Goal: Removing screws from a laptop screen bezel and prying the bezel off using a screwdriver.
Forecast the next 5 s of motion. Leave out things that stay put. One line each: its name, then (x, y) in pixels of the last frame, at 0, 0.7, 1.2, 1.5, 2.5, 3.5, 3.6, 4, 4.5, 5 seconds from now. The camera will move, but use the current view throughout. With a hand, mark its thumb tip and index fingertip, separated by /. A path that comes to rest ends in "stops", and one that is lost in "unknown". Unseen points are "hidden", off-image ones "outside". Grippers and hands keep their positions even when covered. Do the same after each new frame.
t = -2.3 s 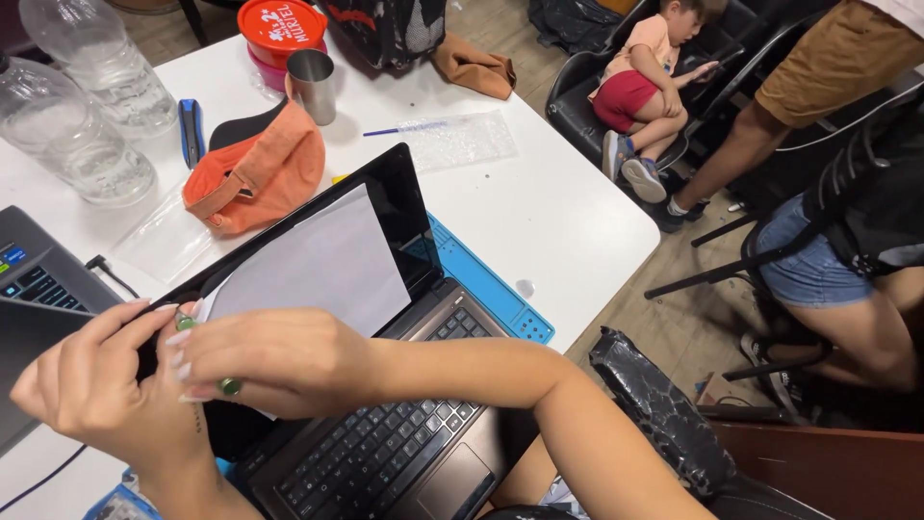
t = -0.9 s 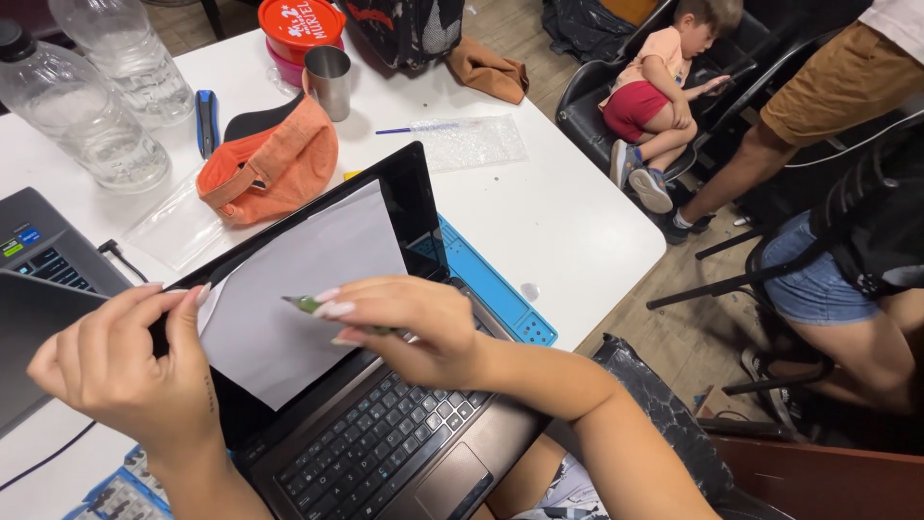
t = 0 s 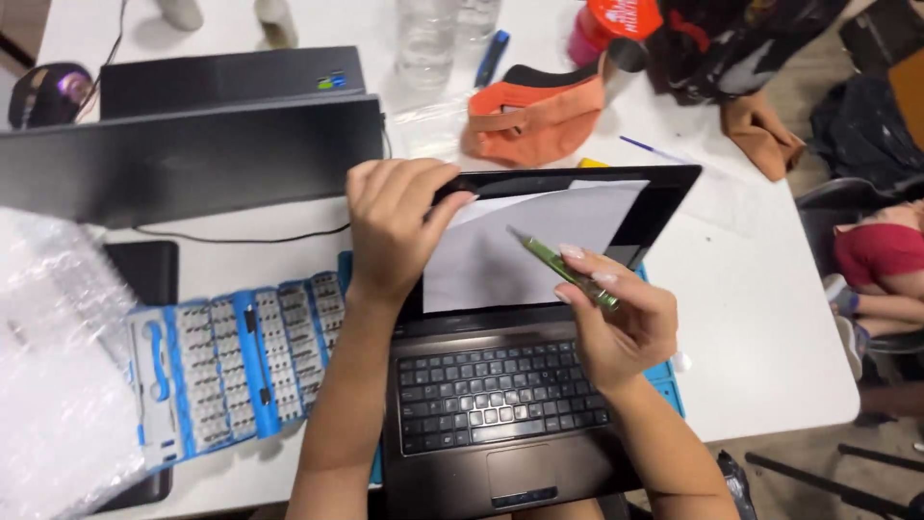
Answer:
green precision screwdriver: (566, 269) (479, 240) (466, 223) (468, 222) (450, 218) (457, 227) (451, 222) (463, 230) (463, 232) (499, 240)
brown and black laptop: (513, 335) (472, 325) (464, 324) (466, 325) (472, 324) (471, 326) (472, 326) (469, 324) stops
left hand: (475, 192)/(457, 172) (457, 183)/(447, 177) (453, 182)/(447, 181) (456, 183)/(445, 187) (454, 179)/(455, 183) (454, 182)/(449, 190) (454, 182)/(449, 190) (454, 179)/(448, 187) (446, 177)/(442, 181) (455, 183)/(443, 185)
right hand: (556, 286)/(598, 280) (466, 266)/(491, 266) (476, 254)/(472, 267) (481, 251)/(479, 257) (454, 261)/(447, 258) (449, 265)/(459, 267) (443, 268)/(441, 274) (458, 261)/(477, 256) (469, 246)/(473, 237) (499, 249)/(512, 247)

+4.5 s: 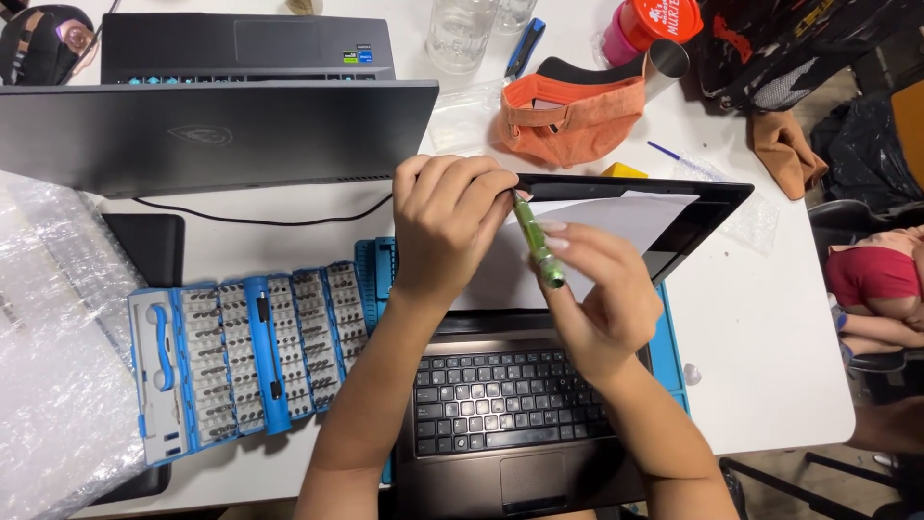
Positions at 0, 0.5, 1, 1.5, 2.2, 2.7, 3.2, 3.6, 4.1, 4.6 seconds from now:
green precision screwdriver: (537, 241) (571, 251) (579, 228) (596, 205) (731, 304) (794, 374) (782, 368) (776, 365) stops
left hand: (513, 177)/(511, 182) (520, 184)/(510, 185) (518, 188)/(509, 188) (519, 187)/(508, 191) (537, 183)/(516, 197) (543, 196)/(527, 204) (538, 187)/(522, 197) (544, 195)/(527, 193) (543, 194)/(529, 199) (543, 191)/(522, 197)
right hand: (540, 255)/(550, 248) (568, 261)/(588, 261) (584, 238)/(602, 231) (618, 212)/(631, 199) (752, 315)/(772, 308) (815, 382)/(842, 382) (803, 375)/(825, 373) (796, 370)/(818, 369) stops

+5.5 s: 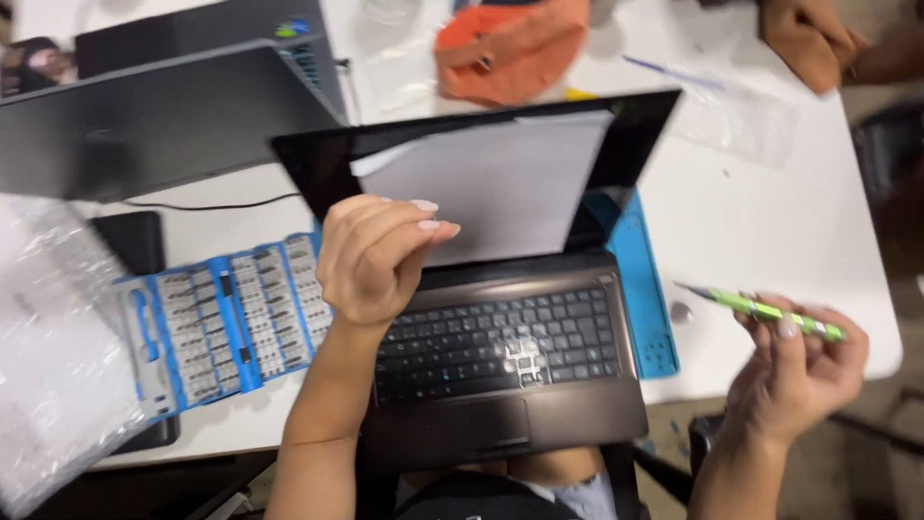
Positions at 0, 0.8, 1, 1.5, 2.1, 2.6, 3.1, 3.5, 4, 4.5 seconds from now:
green precision screwdriver: (762, 311) (803, 350) (810, 355) (832, 376) (777, 370) (746, 347) (747, 353) (738, 346) (667, 316) (638, 286)
white paper sheet: (491, 188) (491, 188) (491, 188) (491, 188) (486, 199) (494, 215) (494, 210) (477, 213) stops
left hand: (449, 227)/(434, 230) (630, 234)/(642, 257) (627, 232)/(642, 255) (596, 250)/(618, 257) (465, 163)/(465, 161) (453, 192)/(473, 202) (390, 246)/(401, 244) outside/(561, 513) (557, 488)/(543, 497) (519, 453)/(503, 456)
right hand: (785, 318)/(812, 314) (829, 357)/(839, 354) (839, 361)/(850, 357) (865, 383)/(880, 376) (808, 375)/(821, 367) (771, 348)/(785, 340) (773, 354)/(786, 344) (761, 350)/(775, 350) (667, 324)/(690, 330) (633, 293)/(653, 300)

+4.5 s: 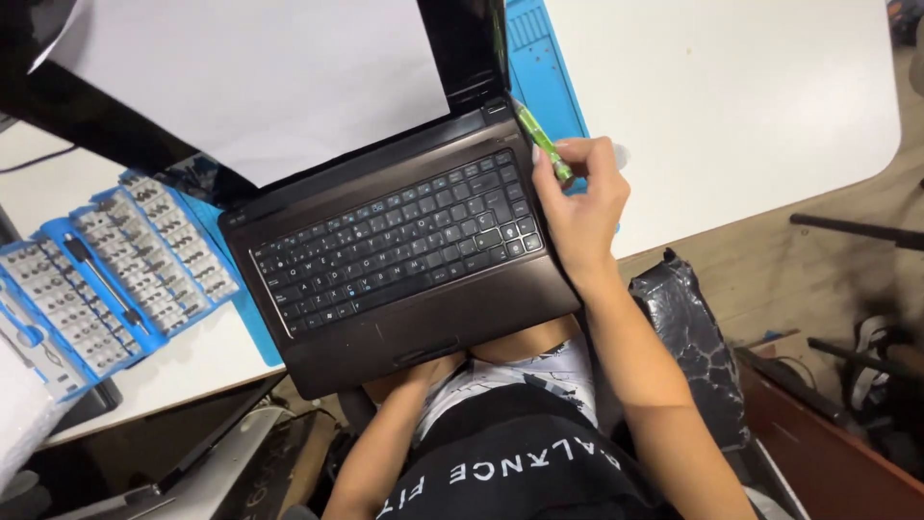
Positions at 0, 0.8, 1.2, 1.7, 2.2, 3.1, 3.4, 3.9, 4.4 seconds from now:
green precision screwdriver: (543, 142) (527, 123) (530, 137) (525, 136) (528, 138) (531, 148) (514, 141) (518, 127) (524, 118)
brown and black laptop: (378, 181) (383, 188) (386, 200) (379, 192) (369, 191) (373, 192) (365, 187) (376, 180) (381, 173)
left hand: (471, 343)/(464, 346) (496, 356)/(484, 355) (480, 384)/(484, 373) (386, 309)/(390, 291) (499, 64)/(516, 48) (506, 101)/(520, 76) (496, 61)/(510, 20) (512, 34)/(512, 12) (522, 28)/(509, 10)
right hand: (540, 152)/(563, 156) (526, 129)/(520, 118) (526, 139)/(519, 127) (523, 139)/(539, 167) (519, 136)/(532, 136) (528, 138)/(514, 164) (515, 144)/(516, 173) (523, 147)/(540, 147) (541, 148)/(545, 118)

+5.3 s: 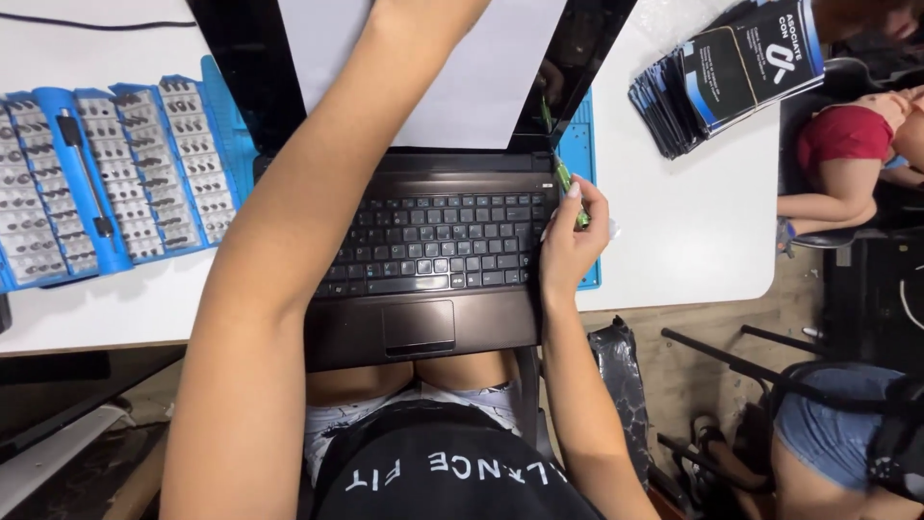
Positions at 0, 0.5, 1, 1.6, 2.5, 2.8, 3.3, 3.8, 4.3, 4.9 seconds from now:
green precision screwdriver: (569, 188) (571, 188) (575, 182) (564, 182) (556, 184) (558, 180) (548, 172) (561, 175) (561, 195) (561, 185)
brown and black laptop: (411, 181) (408, 184) (395, 194) (395, 194) (395, 194) (395, 194) (397, 197) (392, 197) (401, 200) (399, 200)
left hand: (609, 62)/(619, 55) (560, 17)/(566, 3) (483, 28)/(476, 10) (353, 91)/(354, 91) (495, 205)/(487, 208) (522, 257)/(507, 260) (534, 317)/(542, 311) (519, 245)/(517, 245) (537, 164)/(542, 194) (554, 159)/(547, 181)
right hand: (574, 193)/(569, 183) (581, 193)/(579, 183) (591, 194)/(589, 185) (576, 193)/(576, 186) (563, 190)/(566, 184) (555, 179)/(562, 180) (553, 182)/(554, 166) (578, 175)/(582, 167) (554, 200)/(552, 182) (563, 196)/(569, 181)

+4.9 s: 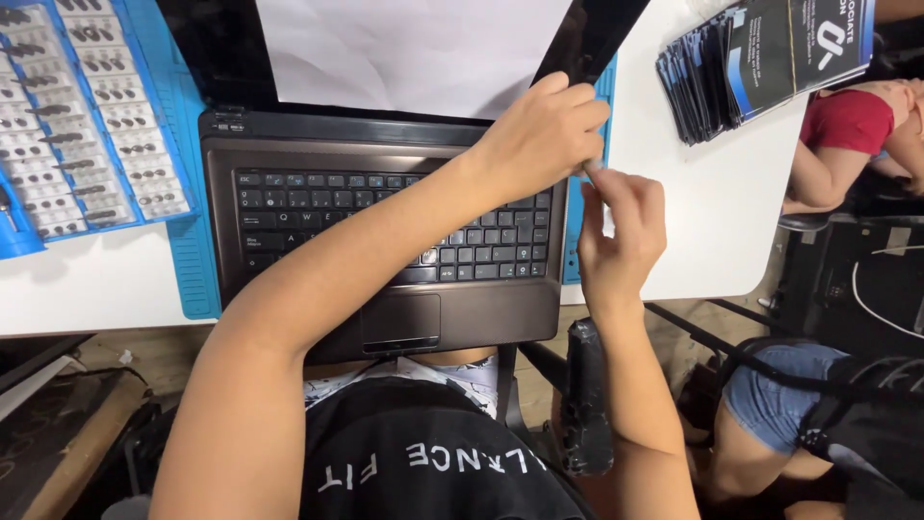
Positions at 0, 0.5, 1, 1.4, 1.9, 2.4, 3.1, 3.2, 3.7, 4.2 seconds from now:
green precision screwdriver: (591, 169) (596, 162) (594, 169) (599, 176) (603, 164) (608, 168) (609, 166) (615, 175) (611, 164) (633, 178)
left hand: (579, 130)/(567, 156) (589, 124)/(573, 152) (587, 134)/(576, 156) (588, 131)/(601, 145) (579, 155)/(597, 140) (590, 147)/(594, 149) (598, 142)/(596, 152) (588, 139)/(584, 154) (534, 142)/(549, 130) (413, 167)/(410, 169)
right hand: (591, 183)/(602, 166) (608, 188)/(603, 169) (611, 191)/(598, 180) (609, 193)/(607, 175) (619, 190)/(605, 184) (617, 185)/(622, 177) (629, 184)/(619, 164) (609, 186)/(627, 165) (628, 187)/(626, 183) (658, 206)/(664, 207)

